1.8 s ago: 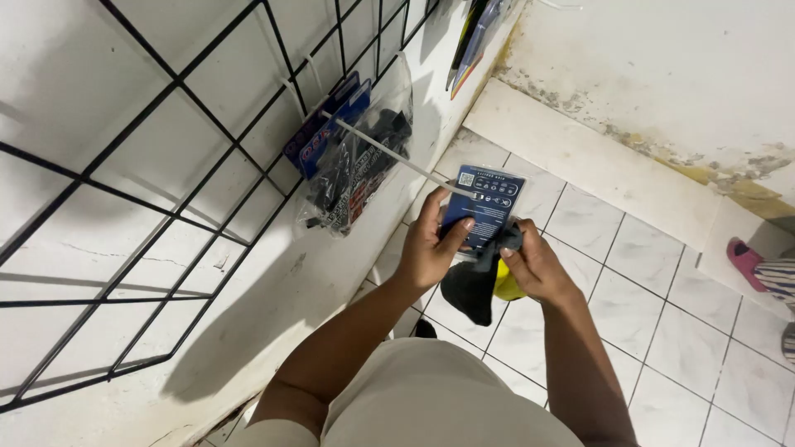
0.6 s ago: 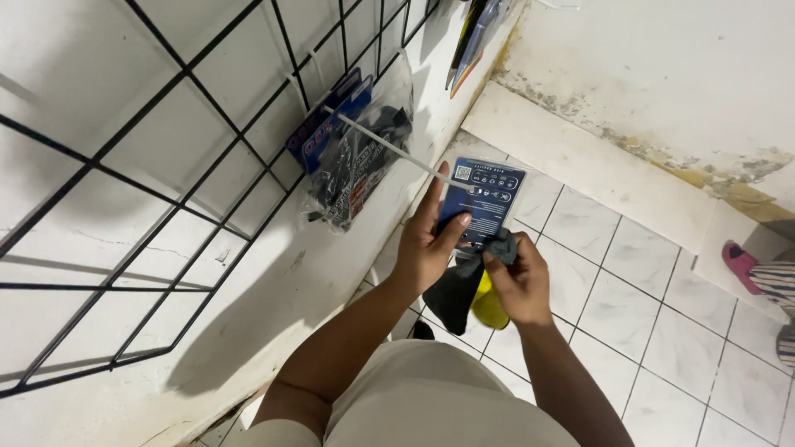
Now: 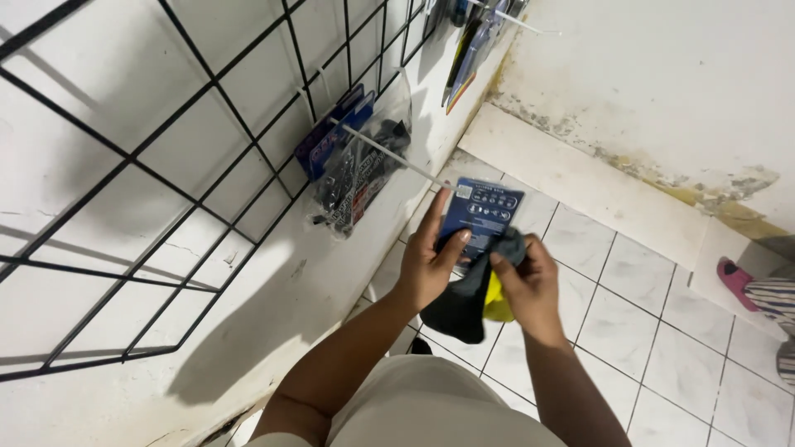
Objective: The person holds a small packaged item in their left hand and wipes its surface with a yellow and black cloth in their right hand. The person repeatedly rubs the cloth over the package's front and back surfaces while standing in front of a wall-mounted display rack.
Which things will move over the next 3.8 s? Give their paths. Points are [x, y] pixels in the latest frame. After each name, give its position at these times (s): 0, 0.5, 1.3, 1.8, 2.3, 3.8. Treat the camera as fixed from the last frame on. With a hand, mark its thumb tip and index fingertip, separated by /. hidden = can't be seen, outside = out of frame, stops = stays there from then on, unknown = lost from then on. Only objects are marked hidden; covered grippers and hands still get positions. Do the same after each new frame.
blue light bulb blister pack: [479, 219] [484, 226] [485, 217] [483, 227] [484, 199] [495, 227]
yellow and black cloth: [475, 293] [490, 281] [483, 276] [492, 272] [472, 276] [500, 276]
left hand: [464, 236]/[445, 188] [472, 240]/[460, 192] [469, 231]/[457, 187] [471, 242]/[464, 197] [467, 212]/[450, 163] [484, 240]/[483, 193]
right hand: [491, 256]/[503, 259] [519, 223]/[530, 227] [505, 232]/[516, 236] [523, 218]/[532, 224] [487, 252]/[495, 255] [533, 222]/[545, 226]

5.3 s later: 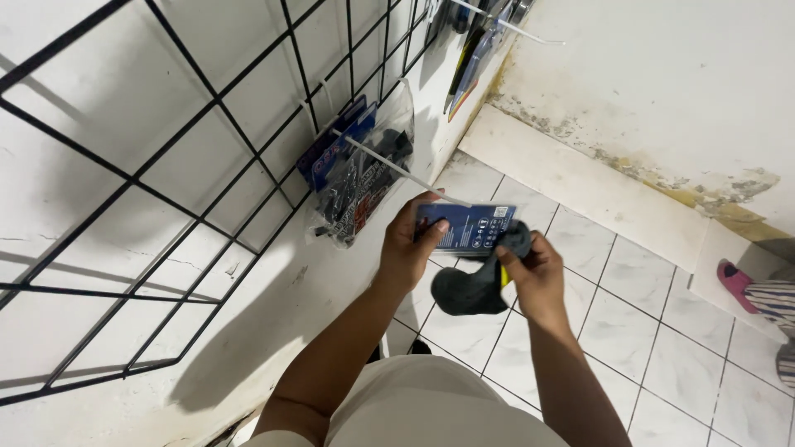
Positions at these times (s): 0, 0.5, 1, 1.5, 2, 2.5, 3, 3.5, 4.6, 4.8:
blue light bulb blister pack: [466, 230] [473, 234] [485, 238] [468, 230] [486, 254] [469, 225] [481, 216] [474, 219] [467, 232] [469, 225]
yellow and black cloth: [481, 281] [492, 287] [507, 287] [475, 283] [502, 288] [471, 287] [497, 233] [495, 222] stops
left hand: [450, 224]/[443, 197] [456, 235]/[453, 208] [475, 255]/[464, 184] [471, 244]/[454, 203] [483, 273]/[483, 229] [472, 237]/[461, 193] [439, 223]/[464, 200] [438, 222]/[466, 203] [451, 238]/[459, 197] [443, 236]/[461, 197]
right hand: [493, 250]/[505, 248] [505, 244]/[516, 246] [532, 236]/[543, 238] [487, 256]/[497, 261] [521, 229]/[532, 233] [489, 255]/[494, 257] [460, 288]/[471, 247] [448, 269]/[469, 228] [456, 256]/[481, 221] [448, 261]/[471, 224]

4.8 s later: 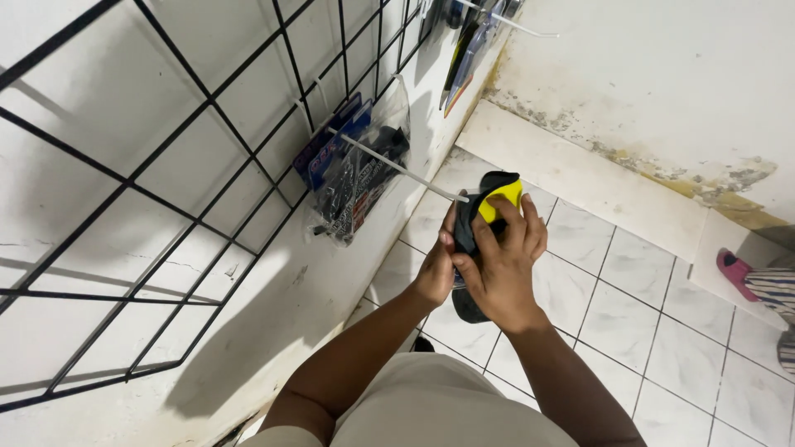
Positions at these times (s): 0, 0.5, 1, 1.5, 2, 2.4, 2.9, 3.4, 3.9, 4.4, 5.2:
blue light bulb blister pack: [467, 221] [470, 210] [473, 206] [464, 216] [468, 230] [462, 227] [459, 224] [452, 224] [455, 226] [462, 232] [476, 216]
yellow and black cloth: [489, 217] [491, 218] [486, 234] [481, 242] [478, 263] [480, 254] [480, 263] [475, 267] [482, 252] [532, 250] [490, 259]
left hand: [441, 233]/[458, 193] [434, 224]/[451, 196] [438, 204]/[450, 173] [421, 212]/[441, 178] [443, 202]/[473, 217] [434, 199]/[473, 197] [426, 208]/[447, 189] [420, 207]/[445, 186] [419, 208]/[431, 183] [415, 208]/[429, 194] [437, 233]/[469, 191]
right hand: [447, 258]/[469, 219] [442, 266]/[466, 233] [456, 282]/[453, 269] [467, 273]/[456, 268] [471, 296]/[472, 266] [481, 280]/[481, 261] [490, 289]/[482, 247] [495, 299]/[471, 258] [487, 264]/[483, 252] [588, 225]/[572, 228] [434, 348]/[461, 273]

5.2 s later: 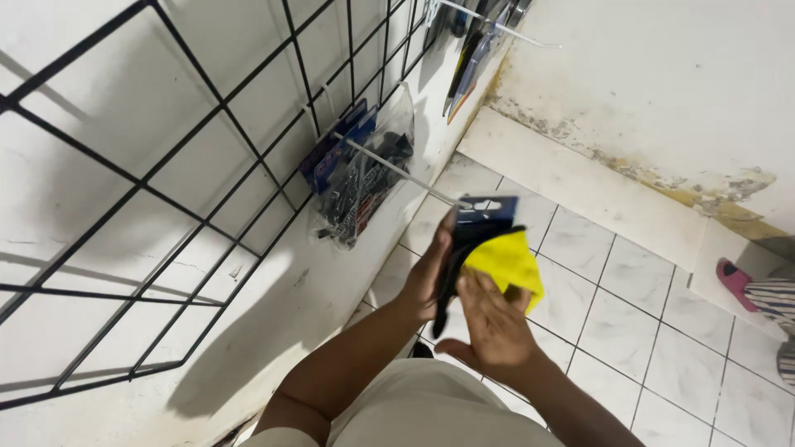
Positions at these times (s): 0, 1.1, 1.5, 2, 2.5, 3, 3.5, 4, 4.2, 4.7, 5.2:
blue light bulb blister pack: [482, 221] [462, 236] [463, 238] [468, 239] [466, 222] [481, 239] [485, 231] [480, 234] [480, 231] [471, 221] [484, 211]
yellow and black cloth: [494, 264] [499, 252] [499, 250] [502, 255] [468, 272] [468, 292] [471, 285] [467, 286] [463, 277] [462, 277] [479, 285]
left hand: [443, 237]/[475, 197] [440, 239]/[459, 203] [438, 239]/[451, 204] [441, 244]/[447, 201] [429, 224]/[453, 227] [450, 230]/[485, 219] [450, 241]/[471, 245] [449, 225]/[481, 213] [443, 231]/[476, 207] [431, 214]/[486, 226] [447, 252]/[464, 243]
right hand: [437, 353]/[466, 278] [449, 280]/[475, 235] [449, 281]/[479, 228] [450, 306]/[492, 244] [432, 330]/[442, 286] [458, 304]/[455, 317] [465, 298]/[457, 311] [455, 316]/[450, 305] [433, 324]/[445, 295] [423, 320]/[444, 284] [449, 284]/[468, 238]

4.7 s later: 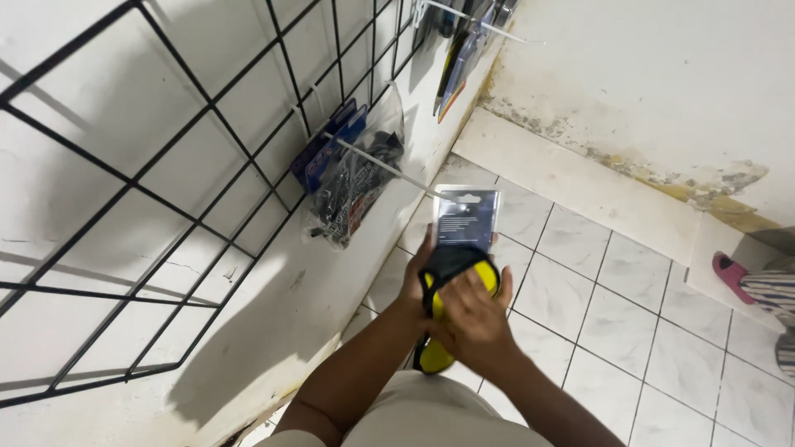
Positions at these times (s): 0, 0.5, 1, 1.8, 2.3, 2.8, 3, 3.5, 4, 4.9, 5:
blue light bulb blister pack: [466, 223] [479, 213] [485, 215] [460, 225] [482, 233] [468, 219] [468, 217] [458, 219] [462, 214] stops
yellow and black cloth: [457, 281] [475, 288] [475, 269] [470, 278] [481, 299] [498, 251] [463, 271] [469, 268] stops
left hand: [425, 217]/[481, 228] [443, 255]/[460, 245] [455, 285]/[460, 238] [423, 223]/[459, 204] [446, 239]/[462, 216] [482, 245]/[451, 190] [435, 226]/[472, 189] [413, 211]/[467, 180] [413, 196]/[490, 193] [425, 201]/[499, 204] [425, 202]/[493, 201]
right hand: [419, 325]/[439, 288] [444, 288]/[462, 241] [439, 300]/[458, 247] [444, 316]/[465, 272] [494, 259]/[504, 229] [489, 270]/[489, 245] [455, 286]/[449, 290] [451, 292]/[441, 291] [455, 290]/[460, 291] [442, 300]/[446, 285] [448, 299]/[452, 289]

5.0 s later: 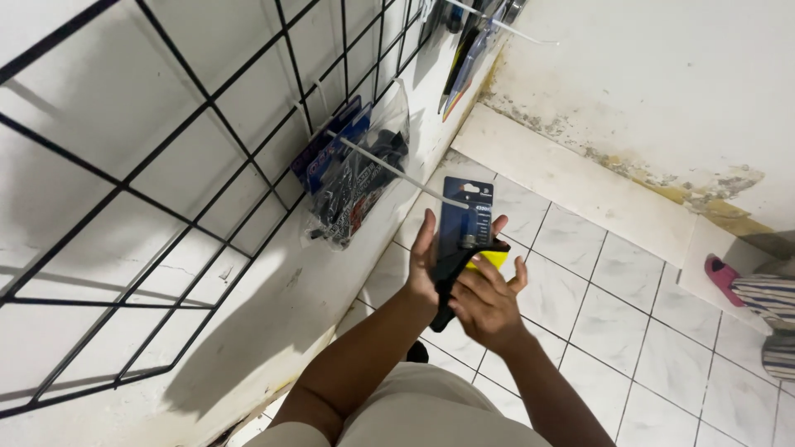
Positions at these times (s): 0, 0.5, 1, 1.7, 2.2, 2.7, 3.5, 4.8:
blue light bulb blister pack: [466, 220] [462, 223] [463, 223] [459, 221] [467, 232] [473, 239] [476, 242] [469, 256]
yellow and black cloth: [470, 269] [465, 281] [460, 281] [467, 295] [493, 273] [495, 278] [488, 288] [507, 284]
left hand: [426, 202]/[495, 203] [424, 212]/[482, 205] [418, 209]/[485, 205] [417, 212]/[459, 188] [432, 220]/[467, 197] [438, 228]/[479, 224] [440, 228]/[482, 220] [428, 229]/[476, 228]
right hand: [447, 301]/[451, 291] [462, 300]/[465, 297] [449, 303]/[455, 296] [473, 305]/[479, 299] [486, 302]/[498, 264] [487, 292]/[509, 249] [480, 316]/[499, 270] [517, 247]/[526, 232]

